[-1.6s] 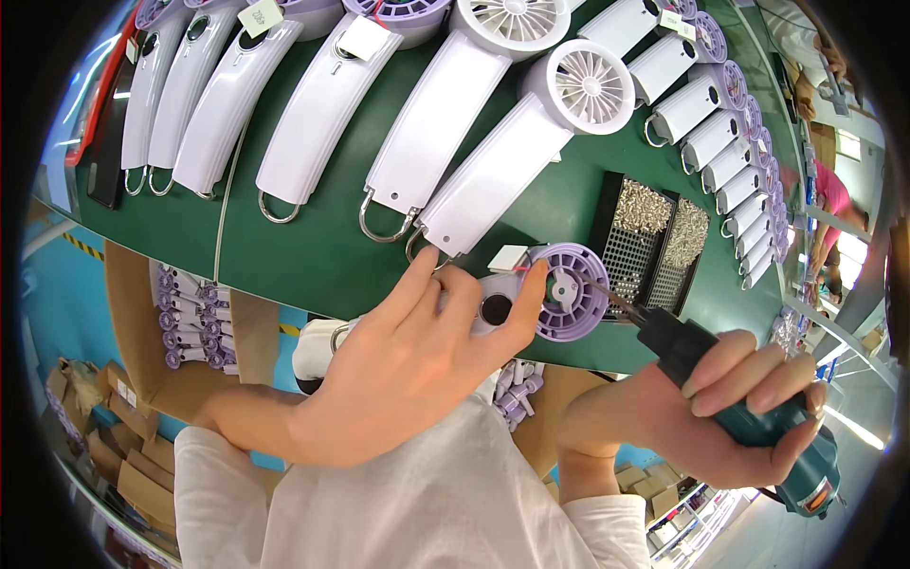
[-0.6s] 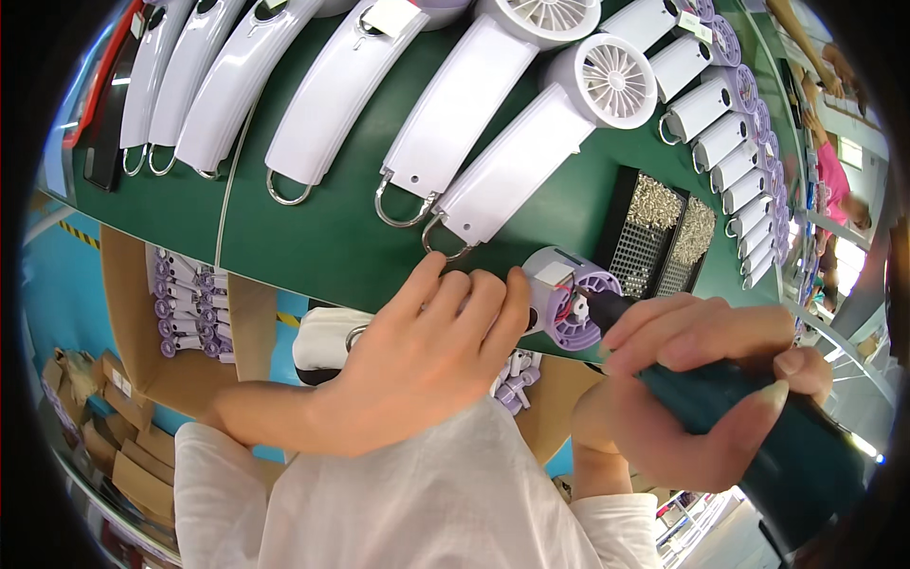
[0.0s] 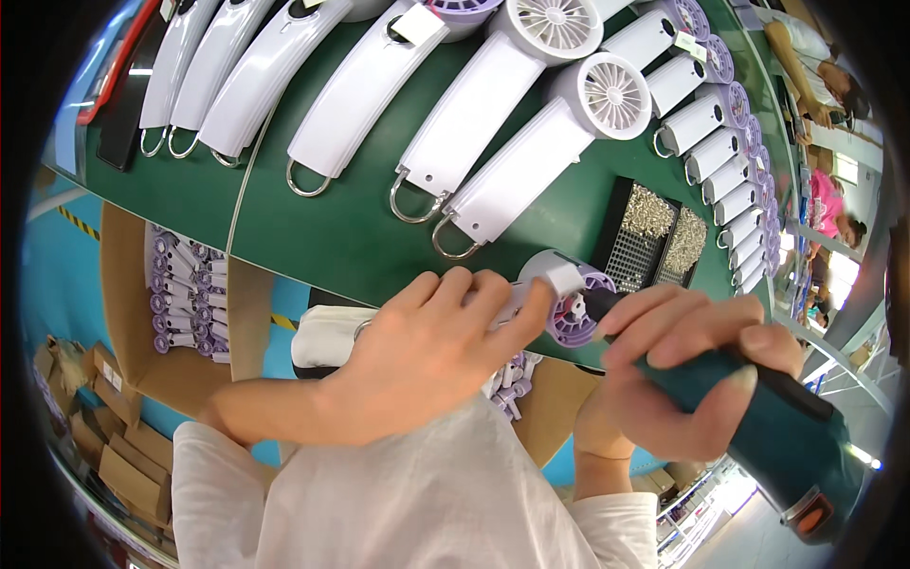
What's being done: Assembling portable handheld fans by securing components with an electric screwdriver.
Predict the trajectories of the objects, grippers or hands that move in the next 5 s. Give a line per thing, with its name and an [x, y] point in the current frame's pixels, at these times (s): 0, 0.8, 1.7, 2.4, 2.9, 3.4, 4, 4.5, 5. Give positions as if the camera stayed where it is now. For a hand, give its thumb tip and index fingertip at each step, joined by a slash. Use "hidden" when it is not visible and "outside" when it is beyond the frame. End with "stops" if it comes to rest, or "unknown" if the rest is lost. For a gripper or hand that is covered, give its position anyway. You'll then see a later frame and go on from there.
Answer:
teal electric screwdriver: [732, 401] [745, 381] [740, 382] [737, 415] [741, 368] [756, 375] [713, 471] [700, 481] [720, 425]
lavender handheld fan: [516, 302] [478, 300] [488, 296] [520, 299] [519, 304] [520, 296] [664, 333] [706, 316] [704, 319]
left hand: [472, 328]/[521, 281] [450, 328]/[515, 300] [456, 325]/[527, 294] [470, 331]/[552, 301] [476, 338]/[555, 304] [473, 342]/[490, 271] [628, 359]/[656, 315] [685, 339]/[707, 312] [546, 183]/[547, 136]
right hand: [749, 412]/[769, 340] [772, 375]/[776, 357] [770, 377]/[769, 363] [782, 485]/[799, 412] [781, 387]/[783, 330] [773, 360]/[776, 332] [729, 494]/[744, 472] [716, 504]/[717, 485] [747, 433]/[756, 410]

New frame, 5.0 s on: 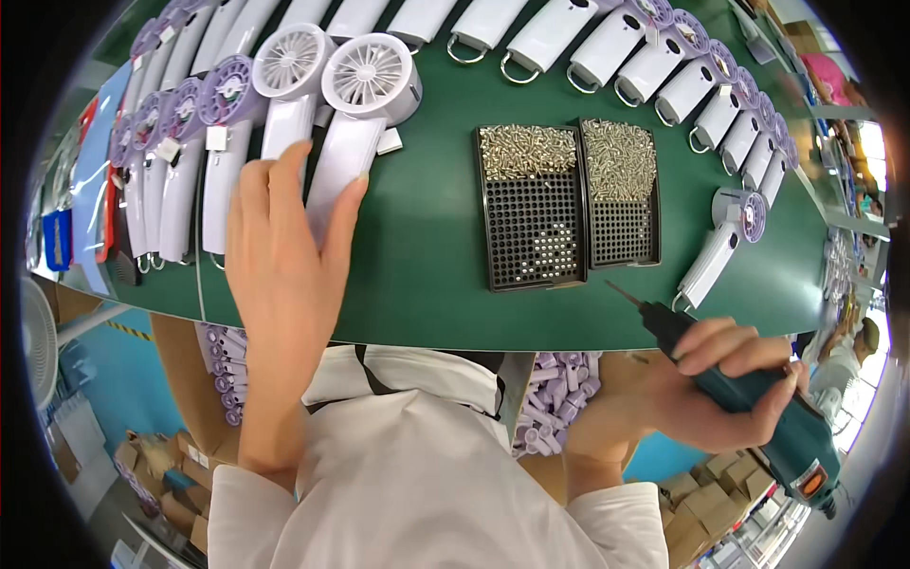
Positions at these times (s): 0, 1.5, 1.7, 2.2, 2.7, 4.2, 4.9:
teal electric screwdriver: [742, 394] [721, 370] [649, 403] [549, 399] [510, 417] [671, 349] [602, 496]
lavender handheld fan: [346, 159] [418, 195] [429, 194] [435, 193] [436, 195] [372, 273] [371, 274]
left hand: [360, 187]/[319, 154] [431, 246]/[411, 195] [443, 249]/[416, 198] [448, 250]/[418, 198] [446, 248]/[419, 197] [372, 317]/[396, 252] [439, 346]/[438, 325]
right hand: [790, 395]/[796, 356] [793, 391]/[796, 308] [747, 481]/[754, 369] [643, 516]/[636, 330] [525, 520]/[571, 421] [740, 351]/[741, 273] outside/[672, 540]

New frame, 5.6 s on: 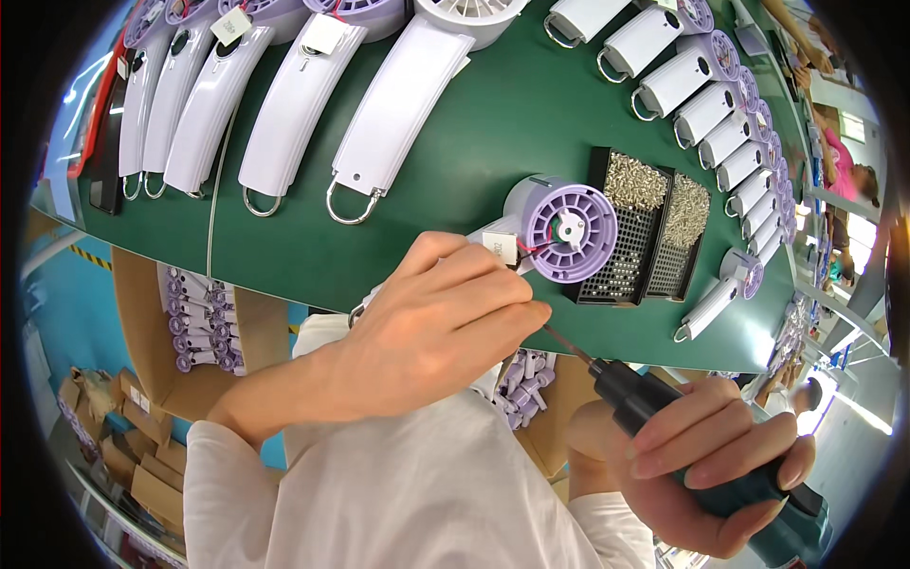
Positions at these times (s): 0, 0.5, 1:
teal electric screwdriver: [711, 467] [751, 448] [736, 401]
lavender handheld fan: [483, 242] [475, 258] [489, 262]
left hand: [509, 326]/[531, 309] [481, 310]/[537, 242] [448, 293]/[539, 254]
right hand: [762, 538]/[763, 471] [795, 509]/[816, 445] [808, 456]/[823, 368]

